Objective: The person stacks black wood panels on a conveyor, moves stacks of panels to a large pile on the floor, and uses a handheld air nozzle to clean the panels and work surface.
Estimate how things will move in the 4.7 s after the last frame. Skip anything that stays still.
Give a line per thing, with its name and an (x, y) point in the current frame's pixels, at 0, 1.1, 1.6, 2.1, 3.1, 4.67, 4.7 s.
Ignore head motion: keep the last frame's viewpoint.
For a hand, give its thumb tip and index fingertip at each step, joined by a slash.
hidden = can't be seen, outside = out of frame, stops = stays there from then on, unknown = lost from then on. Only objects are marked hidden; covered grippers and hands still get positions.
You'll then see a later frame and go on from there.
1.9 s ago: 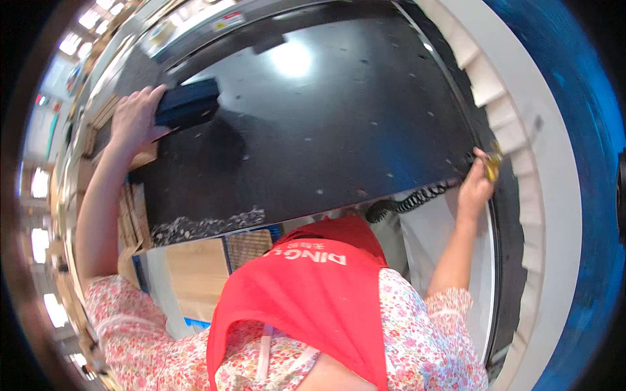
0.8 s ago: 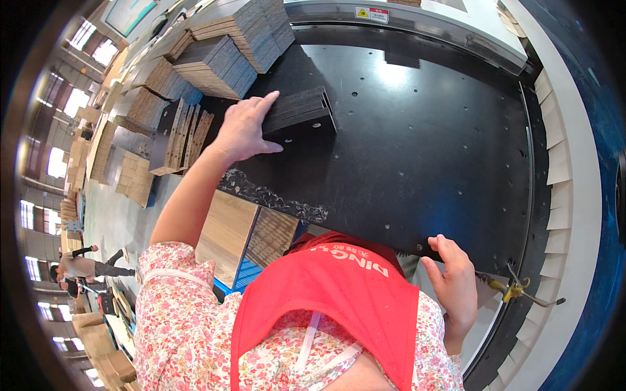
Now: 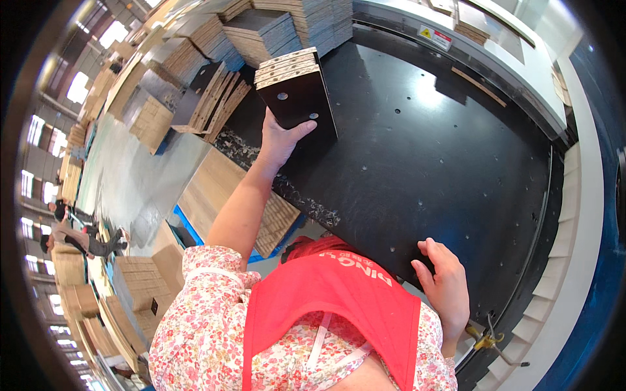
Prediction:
stack of black drilled panels: (296, 96) (189, 88) (196, 94) (200, 92) (199, 80) (214, 78) (215, 78)
left hand: (311, 124)/(290, 101) (187, 78)/(190, 89) (175, 140)/(182, 129) (185, 134)/(184, 126) (208, 106)/(175, 108) (217, 116)/(188, 108) (217, 116)/(189, 108)
right hand: (415, 263)/(424, 243) (285, 153)/(284, 139) (246, 61)/(247, 66) (246, 90)/(251, 79) (240, 75)/(248, 60) (250, 87)/(253, 71) (250, 88)/(253, 70)

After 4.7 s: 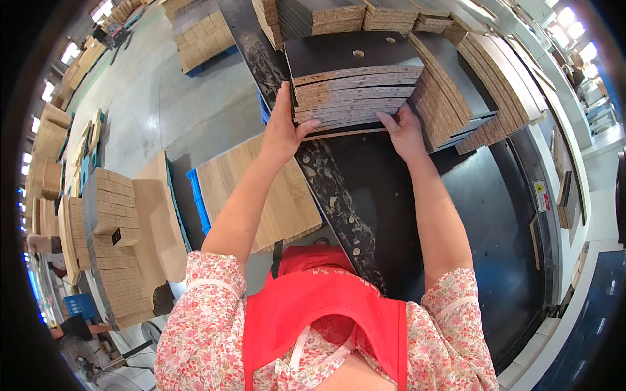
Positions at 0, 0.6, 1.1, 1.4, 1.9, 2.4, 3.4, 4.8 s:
black panel with two holes: (538, 241) (538, 241) (538, 241) (538, 241) (536, 241) (474, 213) (412, 205) (412, 205)
plain black panel: (457, 74) (457, 74) (457, 74) (457, 74) (457, 74) (457, 74) (480, 75) (537, 292)
left hand: (318, 125)/(283, 85) (337, 132)/(288, 103) (306, 114)/(289, 101) (272, 114)/(276, 100) (320, 154)/(301, 132) (335, 161)/(323, 144) (351, 168)/(337, 147) (327, 149)/(311, 129)
right hand: (374, 117)/(386, 95) (379, 129)/(388, 107) (418, 102)/(398, 97) (396, 109)/(391, 107) (525, 241)/(530, 238) (473, 232)/(473, 226) (498, 78)/(493, 70) (531, 294)/(530, 294)

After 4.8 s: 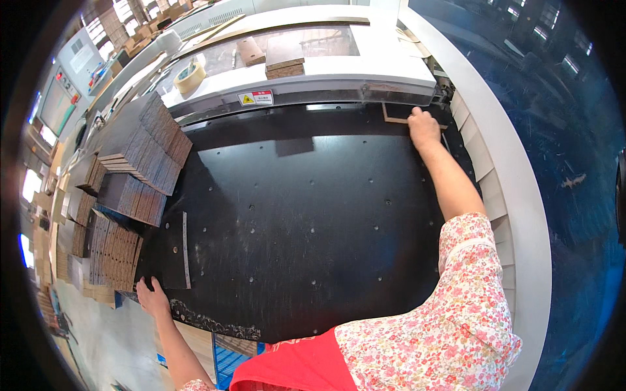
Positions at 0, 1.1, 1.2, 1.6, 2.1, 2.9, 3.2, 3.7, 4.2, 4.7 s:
stack of black drilled panels: (111, 252) (111, 252) (111, 252) (111, 252) (111, 252) (119, 240) (117, 246) (116, 274) (183, 251) (263, 249)
plain black panel: (411, 113) (419, 110) (421, 113) (426, 107) (418, 125) stops
left hand: (151, 278)/(141, 277) (152, 281)/(140, 281) (154, 281)/(142, 279) (160, 276)/(146, 277) (149, 276)/(141, 279) (86, 271)/(119, 260) (86, 272)/(116, 258) (92, 303)/(113, 283) (141, 280)/(169, 260) (209, 299)/(203, 228)
right hand: (413, 121)/(415, 123) (397, 111)/(411, 120) (397, 109)/(412, 118) (399, 101)/(419, 114) (251, 136)/(256, 145) (125, 195)/(139, 211) (119, 196)/(135, 214) (121, 234)/(135, 251) (238, 222)/(229, 225) (339, 225)/(320, 222)

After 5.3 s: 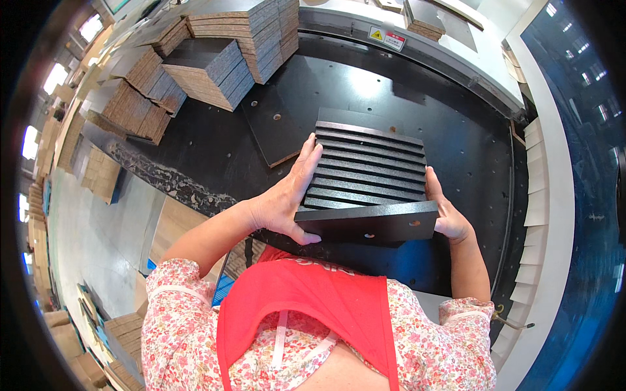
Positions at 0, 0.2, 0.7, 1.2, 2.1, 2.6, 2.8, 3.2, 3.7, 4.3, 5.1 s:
stack of black drilled panels: (369, 183) (370, 180) (364, 198) (363, 198) (365, 195) (370, 186) (373, 194) (377, 197) (376, 197) (369, 199) (370, 202)
left hand: (314, 241)/(321, 144) (313, 238)/(326, 141) (308, 239)/(324, 157) (320, 253)/(309, 146) (318, 156)/(309, 119) (303, 152)/(321, 126) (300, 169)/(319, 140) (281, 180)/(316, 150) (284, 180)/(322, 149) (277, 260)/(317, 156) (295, 258)/(317, 152)
right hand: (435, 227)/(423, 161) (430, 226)/(420, 164) (436, 238)/(425, 173) (394, 130)/(404, 106) (406, 138)/(400, 134) (450, 178)/(427, 151) (454, 184)/(427, 155) (463, 240)/(439, 199) (469, 202)/(454, 165) (443, 260)/(433, 161) (415, 277)/(430, 196)

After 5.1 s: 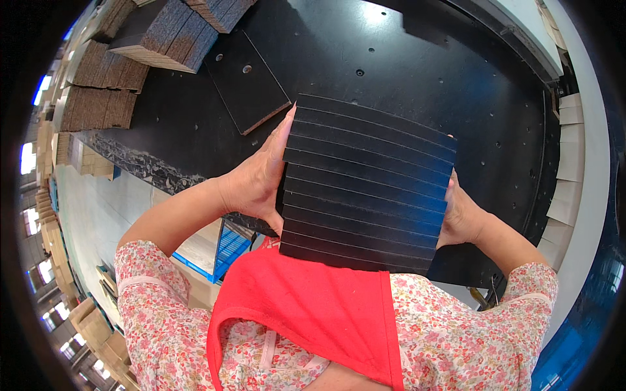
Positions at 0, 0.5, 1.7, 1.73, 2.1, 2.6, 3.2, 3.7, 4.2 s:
stack of black drilled panels: (368, 184) (367, 185) (364, 187) (359, 190) (253, 238) (202, 302) (184, 326) (183, 340) (166, 337)
left hand: (281, 242)/(293, 119) (294, 225)/(304, 128) (263, 267)/(307, 158) (255, 270)/(303, 160) (159, 311)/(207, 235) (182, 353)/(185, 317) (198, 362)/(192, 336) (194, 370)/(192, 348) (172, 359)/(171, 342)
right hand: (419, 264)/(449, 181) (413, 255)/(432, 192) (467, 166)/(410, 179) (466, 165)/(409, 181) (372, 182)/(349, 191) (194, 240)/(222, 248) (151, 298)/(182, 297) (159, 317)/(182, 319) (147, 317)/(165, 321)

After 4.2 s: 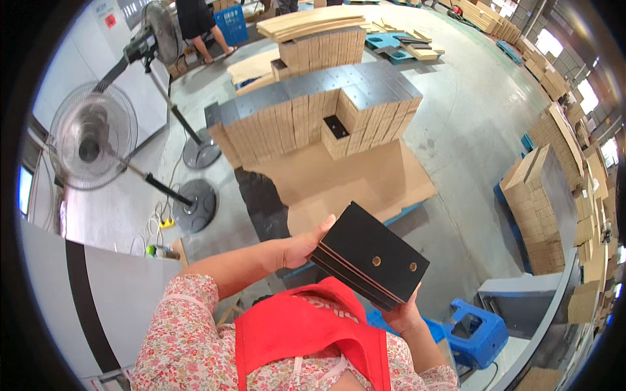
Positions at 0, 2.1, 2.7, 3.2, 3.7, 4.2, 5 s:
stack of black drilled panels: (370, 256) (334, 132) (347, 131) (351, 127) (352, 121) (356, 125) (347, 114)
left hand: (332, 214)/(353, 234) (311, 112)/(319, 118) (319, 118)/(336, 123) (322, 111)/(328, 121) (328, 109)/(328, 120) (334, 133)/(334, 144) (331, 104)/(333, 112)
right hand: (421, 275)/(384, 270) (357, 147)/(349, 147) (353, 142)/(347, 143) (344, 140)/(343, 140) (347, 133)/(344, 135) (345, 126)/(341, 129) (361, 120)/(354, 120)

